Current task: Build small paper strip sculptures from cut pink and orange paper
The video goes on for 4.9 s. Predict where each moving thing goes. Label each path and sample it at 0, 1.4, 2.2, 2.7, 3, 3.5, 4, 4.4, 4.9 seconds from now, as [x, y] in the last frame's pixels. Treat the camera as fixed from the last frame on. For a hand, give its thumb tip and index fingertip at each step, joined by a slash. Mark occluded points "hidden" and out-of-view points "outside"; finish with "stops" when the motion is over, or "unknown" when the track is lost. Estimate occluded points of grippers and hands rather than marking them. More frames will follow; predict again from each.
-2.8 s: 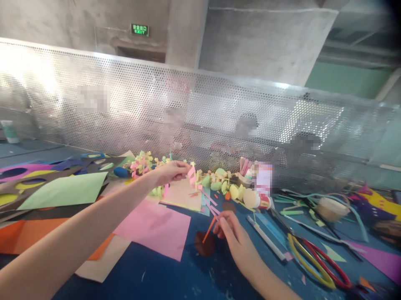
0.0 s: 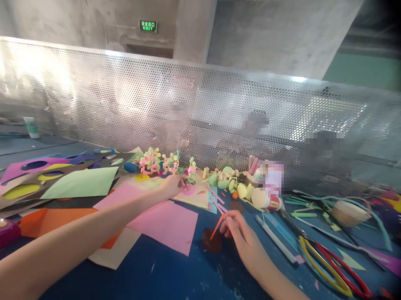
pink paper sheet: [154, 217] [154, 217] [154, 217] [154, 217] [154, 217] [154, 217] [154, 217] [154, 226] [157, 236]
orange paper strip on a brown disc: [216, 231] [216, 231] [214, 234] [214, 232] [214, 230] [215, 230] [215, 230] [219, 227] [225, 220]
left hand: [181, 187]/[187, 184] [183, 183]/[186, 181] [183, 190]/[185, 192] [217, 229]/[219, 227] [216, 223]/[218, 225] [217, 226]/[217, 228] [195, 207]/[197, 204] [166, 224]/[178, 201] [184, 209]/[185, 212]
right hand: [229, 219]/[223, 223] [228, 219]/[224, 223] [218, 233]/[215, 236] [216, 234]/[212, 237] [222, 236]/[214, 236] [225, 232]/[217, 233] [222, 236]/[215, 230] [224, 233]/[217, 230] [232, 224]/[228, 224]

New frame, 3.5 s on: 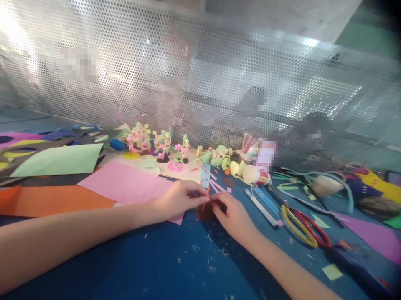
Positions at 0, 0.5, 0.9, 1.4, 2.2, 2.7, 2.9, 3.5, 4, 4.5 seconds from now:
pink paper sheet: [134, 187] [134, 187] [144, 199] [145, 205] [203, 240] [197, 234] [199, 238] [205, 236] stops
orange paper strip on a brown disc: [206, 203] [206, 202] [210, 200] [216, 193] stops
left hand: [208, 199]/[208, 200] [186, 182]/[188, 179] [157, 199]/[170, 177] [175, 183]/[176, 187] [196, 274]/[207, 245] unknown
right hand: [215, 204]/[208, 204] [213, 207]/[206, 203] [215, 205]/[208, 202] [223, 196]/[218, 197] [232, 288]/[223, 272] [247, 285]/[231, 278] [253, 282]/[241, 281] [244, 271]/[261, 289] [242, 269]/[265, 289] [233, 276]/[260, 289]

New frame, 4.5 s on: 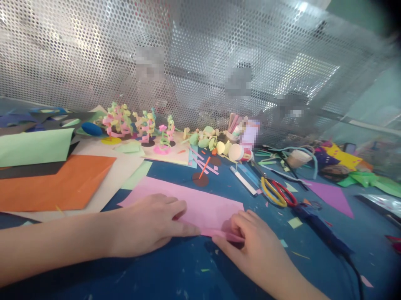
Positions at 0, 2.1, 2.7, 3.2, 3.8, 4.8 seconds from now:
pink paper sheet: [190, 207] [191, 206] [191, 207] [186, 202] [187, 199] [186, 198]
right hand: [217, 237]/[239, 242] [241, 235]/[242, 239] [241, 236]/[248, 241] [241, 234]/[246, 241] [242, 236]/[247, 242] [261, 245]/[252, 232]

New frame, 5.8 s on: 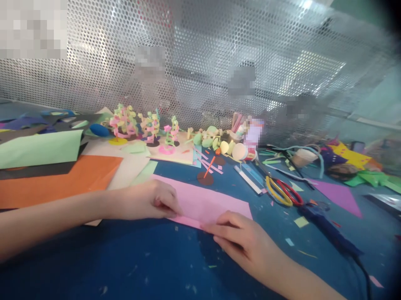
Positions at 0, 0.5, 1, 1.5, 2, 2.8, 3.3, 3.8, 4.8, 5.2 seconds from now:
left hand: [175, 215]/[183, 222] [170, 217]/[187, 230] [152, 219]/[167, 218] [146, 215]/[158, 214] [140, 207]/[148, 206] [136, 205]/[143, 205] [143, 213]/[151, 200] [129, 207]/[148, 196] [135, 204]/[142, 203] [129, 202]/[145, 206]
right hand: [220, 238]/[202, 230] [209, 245]/[192, 231] [191, 245]/[175, 229] [176, 234]/[158, 223] [174, 233]/[156, 224] [168, 233]/[152, 223] [164, 233]/[148, 220] [173, 238]/[158, 223] [277, 269]/[261, 254] [239, 243]/[231, 215]

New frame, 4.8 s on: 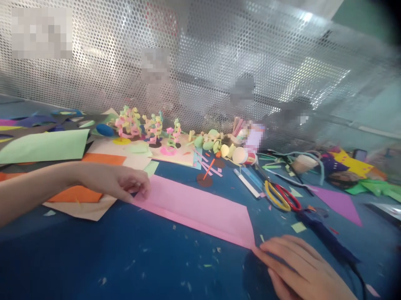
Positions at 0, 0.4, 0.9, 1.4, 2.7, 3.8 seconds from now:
pink paper sheet: [193, 210] [194, 210] [199, 187] [193, 205] [193, 192] [185, 167]
left hand: [137, 202]/[143, 201] [131, 199]/[146, 204] [153, 127]/[170, 149] [194, 179]/[201, 176] [183, 165]/[189, 171] [172, 147]/[176, 148]
right hand: [272, 271]/[256, 256] [235, 243]/[228, 217] [232, 204]/[232, 208] [228, 187]/[222, 198] [218, 177]/[216, 190] [250, 175]/[252, 188]

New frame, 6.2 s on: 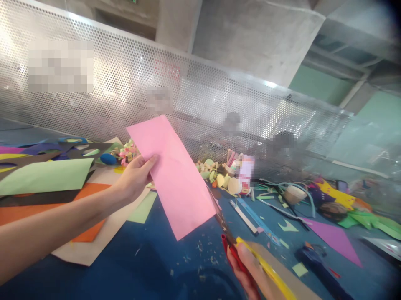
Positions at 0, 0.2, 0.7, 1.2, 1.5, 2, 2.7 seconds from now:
pink paper sheet: [174, 173] [175, 174] [175, 174] [178, 174] [180, 176] [181, 176] [182, 179]
left hand: [161, 158]/[165, 158] [161, 157]/[165, 156] [161, 158]/[166, 158] [170, 167]/[175, 162] [172, 169]/[176, 166] stops
right hand: [233, 267]/[224, 255] [234, 265]/[225, 255] [238, 251]/[238, 267] [234, 240]/[242, 281] [234, 234]/[228, 269] [223, 247]/[220, 253] [223, 254]/[217, 246]

